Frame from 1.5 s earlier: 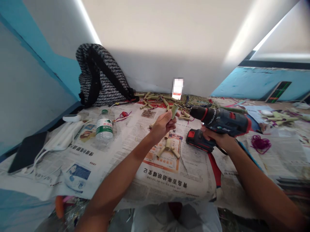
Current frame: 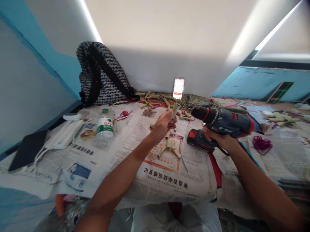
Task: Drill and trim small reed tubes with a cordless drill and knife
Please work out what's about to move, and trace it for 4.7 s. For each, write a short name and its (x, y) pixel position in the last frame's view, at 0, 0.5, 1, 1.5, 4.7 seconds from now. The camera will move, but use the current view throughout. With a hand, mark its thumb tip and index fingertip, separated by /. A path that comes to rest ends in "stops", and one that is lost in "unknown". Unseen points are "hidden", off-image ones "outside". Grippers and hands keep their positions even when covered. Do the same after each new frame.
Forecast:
right hand: (201, 128)/(214, 139) (202, 128)/(213, 138) (201, 129)/(213, 139) (201, 128)/(213, 139) (200, 129)/(208, 136)

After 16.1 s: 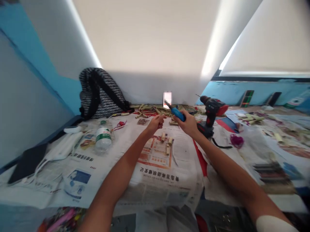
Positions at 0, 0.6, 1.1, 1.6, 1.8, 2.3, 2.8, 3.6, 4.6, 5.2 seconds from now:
blue utility knife: (176, 113) (177, 125) (176, 126) (174, 125) (174, 125) (175, 130) (177, 131) (178, 128) (192, 116) (186, 120)
greenish reed tube: (161, 117) (169, 122) (169, 125) (170, 124) (169, 125) (172, 127) (173, 128) (170, 126) (159, 117) hidden
left hand: (167, 114)/(165, 119) (180, 126)/(170, 127) (179, 127)/(169, 129) (180, 124)/(171, 129) (179, 124)/(170, 129) (182, 132)/(175, 132) (178, 133)/(172, 133) (181, 130)/(169, 131) (162, 118)/(159, 121) (167, 133)/(162, 134)
right hand: (174, 116)/(178, 117) (178, 129)/(177, 130) (178, 130)/(177, 132) (181, 127)/(179, 127) (182, 127)/(180, 127) (174, 135)/(173, 136) (175, 135)/(177, 136) (172, 132)/(178, 135) (190, 121)/(191, 121) (184, 124)/(186, 125)

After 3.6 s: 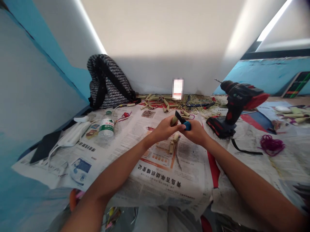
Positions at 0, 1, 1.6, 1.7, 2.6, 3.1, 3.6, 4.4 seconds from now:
blue utility knife: (185, 123) (206, 109) (197, 113) (197, 114) (194, 115) (201, 115) (191, 120) (186, 123)
greenish reed tube: (174, 121) (163, 109) hidden hidden (162, 120) stops
short pale reed tube: (171, 148) (171, 148) (171, 148) (171, 148) (172, 147) (184, 116) (175, 124) (171, 118)
left hand: (188, 127)/(174, 126) (167, 110)/(164, 113) (173, 128)/(167, 128) (174, 130)/(167, 129) (174, 153)/(167, 150) (184, 122)/(177, 121) (179, 123)/(176, 132) (174, 117)/(174, 124)
right hand: (178, 128)/(185, 132) (202, 115)/(204, 115) (195, 118)/(197, 119) (194, 119)/(197, 120) (191, 118)/(194, 121) (188, 114)/(187, 118) (177, 121)/(180, 125) (181, 127)/(183, 127)

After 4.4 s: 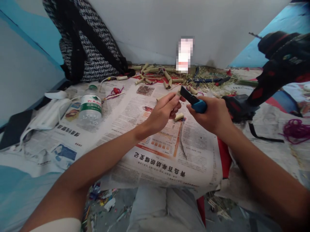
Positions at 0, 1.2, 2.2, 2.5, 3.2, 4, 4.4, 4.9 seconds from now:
blue utility knife: (196, 103) (189, 109) (186, 109) (187, 108) (189, 109) (187, 108) (187, 109) (185, 110)
short pale reed tube: (178, 94) (172, 103) (173, 105) (173, 105) (175, 107) (175, 106) (174, 108) (172, 108)
left hand: (183, 93)/(182, 103) (181, 103)/(178, 109) (179, 104)/(176, 111) (179, 104)/(176, 111) (180, 105)/(179, 110) (178, 103)/(177, 111) (188, 105)/(178, 112) (188, 107)/(173, 114)
right hand: (189, 108)/(190, 108) (188, 113)/(192, 115) (189, 114)/(190, 115) (188, 115)/(189, 116) (191, 112)/(190, 111) (178, 112)/(187, 115) (180, 112)/(187, 116) (183, 114)/(186, 116)

